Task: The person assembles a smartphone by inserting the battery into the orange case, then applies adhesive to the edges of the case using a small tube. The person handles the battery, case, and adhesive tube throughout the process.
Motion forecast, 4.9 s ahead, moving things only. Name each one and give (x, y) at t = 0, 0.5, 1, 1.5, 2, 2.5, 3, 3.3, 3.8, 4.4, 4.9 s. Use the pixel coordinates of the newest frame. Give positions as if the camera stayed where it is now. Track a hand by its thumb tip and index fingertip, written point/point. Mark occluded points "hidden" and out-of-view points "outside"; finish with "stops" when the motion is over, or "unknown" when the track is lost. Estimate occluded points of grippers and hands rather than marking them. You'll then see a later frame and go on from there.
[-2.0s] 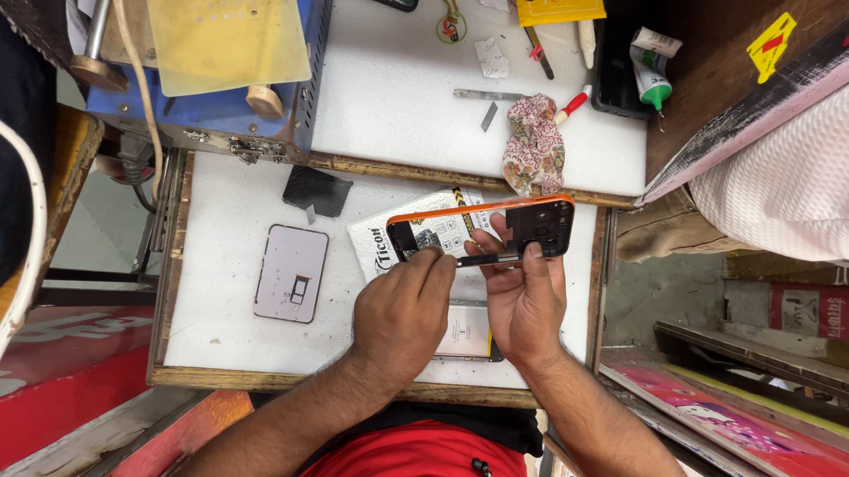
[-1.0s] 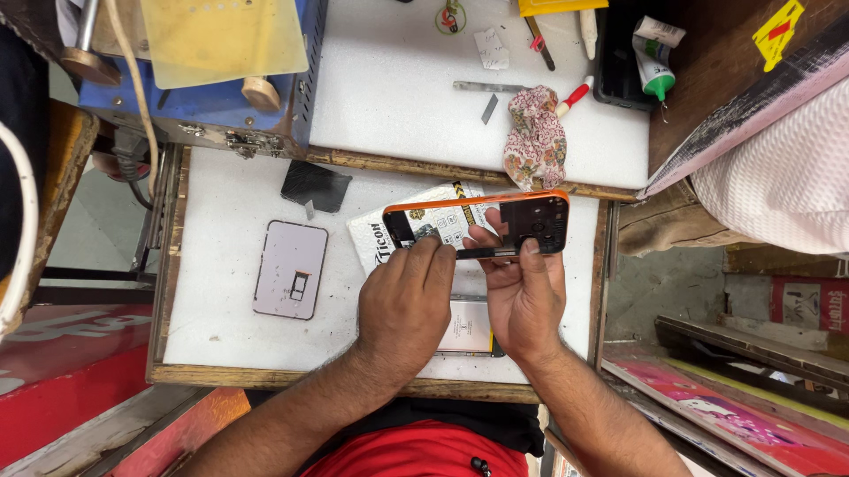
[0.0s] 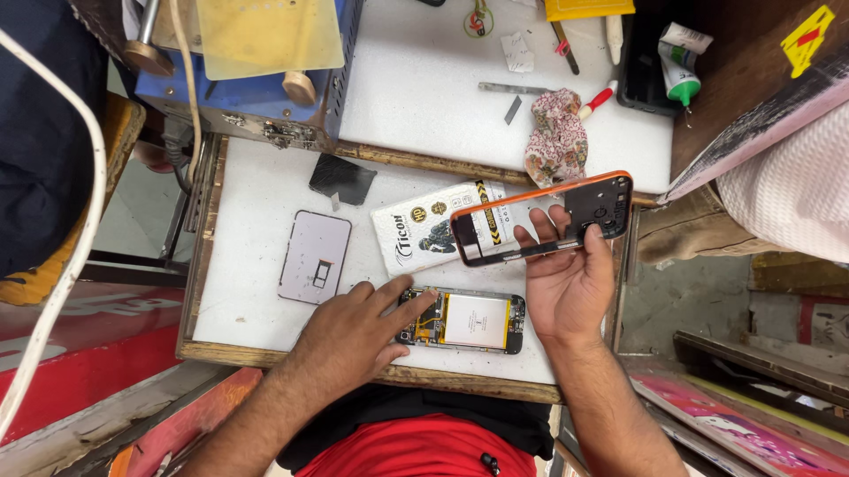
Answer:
orange phone housing: (541, 219) (537, 228) (541, 232) (543, 220) (537, 221) (532, 225) (528, 225) (528, 227) (529, 227) (522, 226) (512, 236)
phone chassis with battery: (455, 319) (430, 329) (463, 329) (449, 341) (439, 321) (429, 322) (429, 322) (429, 322) (432, 322) (432, 261) (513, 236)
left hand: (402, 363)/(432, 294) (389, 383)/(397, 324) (467, 386)/(442, 283) (433, 385)/(465, 299) (445, 357)/(456, 305) (529, 252)/(542, 199) (527, 247)/(538, 189) (490, 309)/(505, 269) (417, 363)/(437, 328) (427, 296)/(435, 249) (496, 270)/(524, 219)
right hand: (596, 229)/(573, 209) (596, 227)/(576, 203) (598, 227)/(592, 203) (599, 224)/(598, 197) (598, 223)/(582, 195) (587, 228)/(571, 192) (585, 228)/(572, 197) (597, 229)/(570, 197) (619, 227)/(574, 190) (609, 226)/(565, 187) (597, 235)/(572, 188)

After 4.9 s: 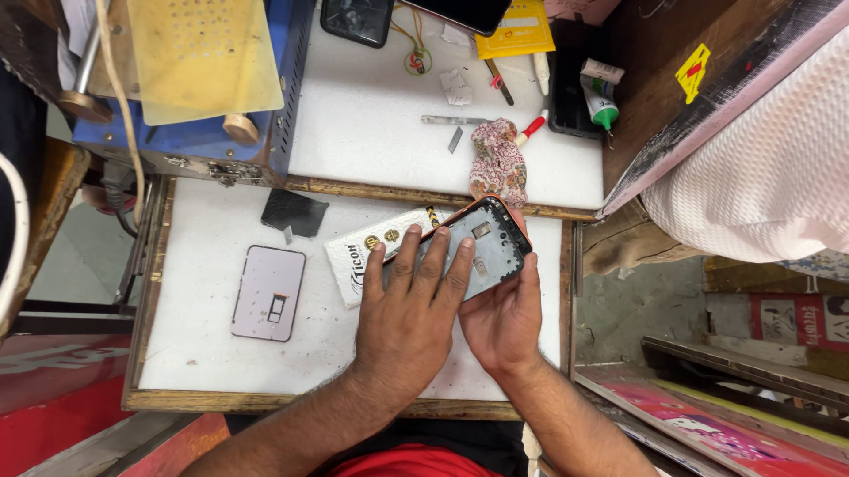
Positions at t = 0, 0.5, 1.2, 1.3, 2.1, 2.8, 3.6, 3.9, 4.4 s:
orange phone housing: (458, 261) (455, 257) (456, 256) (457, 257) (459, 261) (426, 304) (406, 323) (405, 314) (446, 289)
phone chassis with battery: (458, 261) (455, 257) (456, 256) (457, 257) (459, 261) (425, 311) hidden hidden (439, 298)
left hand: (445, 294)/(465, 244) (466, 283)/(468, 235) (464, 299)/(465, 232) (464, 302)/(467, 233) (463, 307)/(466, 235) (357, 326)/(376, 299) (379, 325)/(376, 312) (381, 322)/(380, 287) (411, 296)/(407, 264)
right hand: (536, 254)/(512, 211) (529, 255)/(503, 215) (525, 260)/(500, 223) (525, 258)/(502, 221) (510, 254)/(487, 221) (480, 297)/(479, 279) (450, 330)/(447, 296) (427, 319)/(416, 294) (463, 298)/(459, 281)

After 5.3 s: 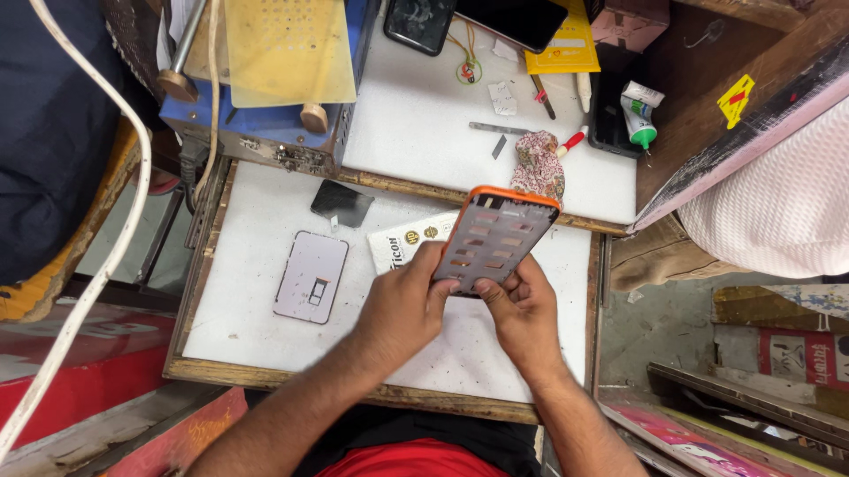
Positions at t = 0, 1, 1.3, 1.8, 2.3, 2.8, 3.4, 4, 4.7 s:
orange phone housing: (495, 241) (454, 309) (455, 309) (457, 314) (457, 308) (473, 300) (478, 326) (488, 324) (497, 319)
phone chassis with battery: (494, 245) (450, 322) (450, 322) (450, 328) (450, 327) (480, 303) (469, 333) (485, 319) (490, 326)
orange camera cover plate: hidden (466, 279) (467, 285) (467, 297) (476, 291) hidden hidden hidden (536, 296)
left hand: (456, 281)/(448, 251) (433, 278)/(445, 264) (435, 280)/(446, 270) (435, 294)/(446, 286) (459, 312)/(457, 285) (461, 327)/(469, 284) (487, 344)/(489, 303) (478, 352)/(479, 306) (440, 344)/(451, 330)
right hand: (479, 282)/(486, 253) (497, 282)/(478, 268) (494, 290)/(481, 276) (512, 296)/(487, 294) (510, 287)/(498, 260) (474, 309)/(499, 271) (487, 318)/(495, 269) (532, 305)/(525, 295) (568, 279)/(554, 305)

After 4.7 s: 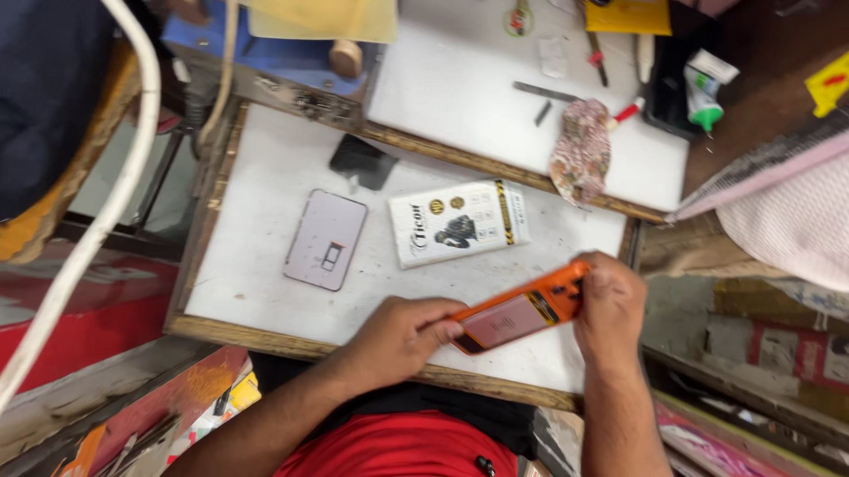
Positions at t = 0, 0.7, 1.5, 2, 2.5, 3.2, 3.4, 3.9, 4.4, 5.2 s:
orange phone housing: (520, 309) (514, 260) (477, 290) (460, 286) (459, 286) (467, 274) (459, 287) (486, 273) (461, 267) (444, 277)
phone chassis with battery: (512, 315) (506, 274) (471, 304) (448, 293) (459, 286) (467, 274) (459, 287) (486, 273) (451, 266) (436, 278)
orange camera cover plate: (565, 289) (543, 216) (494, 242) (481, 227) hidden hidden hidden hidden (507, 265) (496, 274)
left hand: (459, 330)/(469, 315) (454, 305)/(467, 291) (433, 281)/(456, 279) (437, 272)/(458, 277) (449, 277)/(486, 297) (458, 286)/(451, 250) (469, 271)/(461, 223) (476, 287)/(465, 235) (449, 295)/(466, 274) (418, 278)/(417, 259)
right hand: (603, 275)/(579, 299) (512, 314)/(492, 302) (498, 314)/(487, 308) (519, 308)/(498, 286) (515, 265)/(497, 237) (493, 274)/(503, 233) (484, 287)/(494, 236) (534, 264)/(528, 231) (565, 243)/(560, 211) (480, 314)/(497, 242)

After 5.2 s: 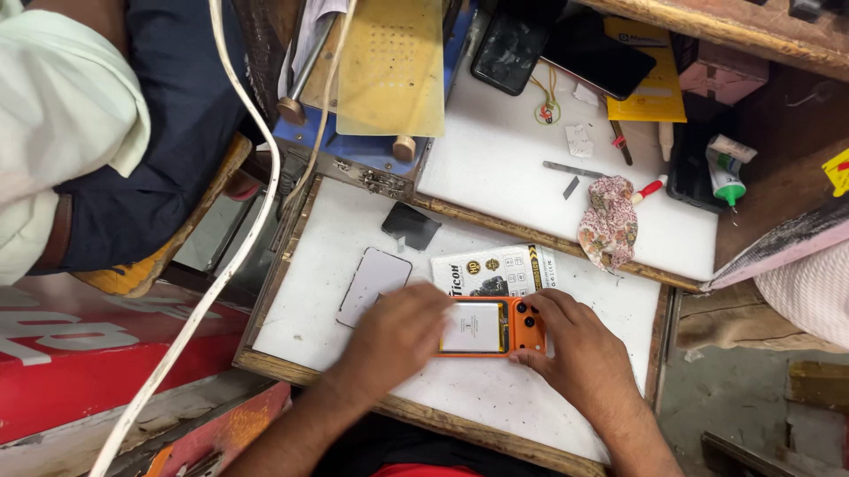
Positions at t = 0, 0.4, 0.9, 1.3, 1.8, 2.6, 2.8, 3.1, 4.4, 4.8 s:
orange phone housing: (478, 327) (485, 328) (483, 325) (483, 324) (487, 323) (489, 326) (496, 326) (496, 326) (486, 319) (485, 319)
phone chassis with battery: (470, 327) (475, 327) (472, 325) (472, 324) (476, 322) (482, 326) (488, 336) (485, 339) hidden hidden
black plastic sheet: (411, 225) (411, 225) (411, 225) (414, 221) (416, 225) (505, 285) hidden hidden hidden hidden
left hand: (451, 325)/(451, 307) (400, 253)/(391, 243) (381, 232)/(374, 220) (406, 237)/(399, 204) (408, 246)/(411, 204) (483, 282)/(497, 275) (525, 302)/(524, 296) (530, 302)/(522, 296) (519, 342)/(528, 310) (522, 332)/(528, 312)
right hand: (512, 365)/(529, 296) (514, 365)/(533, 296) (510, 363)/(532, 297) (511, 361)/(531, 296) (515, 361)/(535, 297) (515, 359)/(551, 295) (517, 359)/(553, 295) (515, 361)/(551, 296) (510, 358)/(538, 300) (512, 358)/(538, 301)

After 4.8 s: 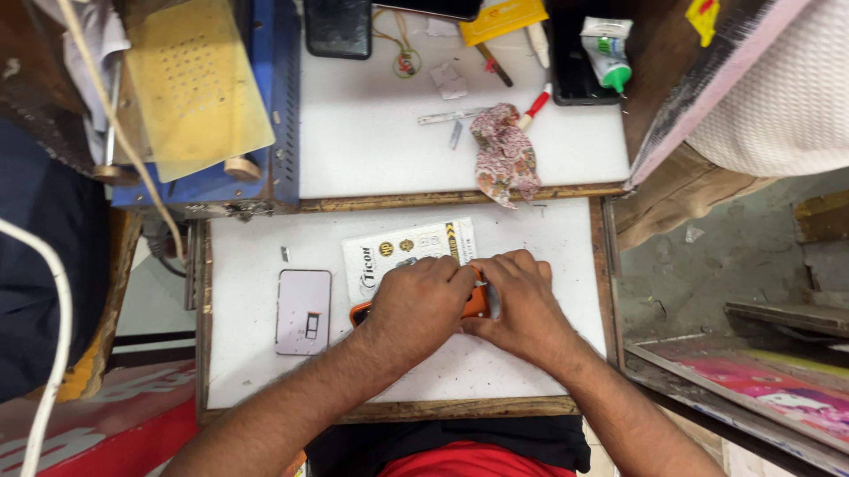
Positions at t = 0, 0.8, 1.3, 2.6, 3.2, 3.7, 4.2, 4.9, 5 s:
small metal blade piece: (284, 253) hidden hidden hidden hidden hidden hidden (347, 255) (305, 258)
orange camera cover plate: (475, 295) (466, 298) (463, 294) (469, 291) (474, 292) (470, 305) (474, 301) (531, 313) (526, 320)
left hand: (455, 306)/(453, 286) (299, 253)/(291, 254) (432, 313)/(431, 293) (455, 300)/(456, 288) (456, 314)/(453, 301) (449, 295)/(455, 295) (450, 287)/(453, 286) (338, 255)/(339, 240) (302, 260)/(301, 249)
right hand: (458, 334)/(466, 267) (459, 328)/(469, 273) (455, 327)/(466, 267) (459, 326)/(465, 269) (467, 318)/(472, 280) (467, 328)/(472, 288) (467, 325)/(481, 298) (542, 314)/(541, 253) (542, 306)/(532, 250)

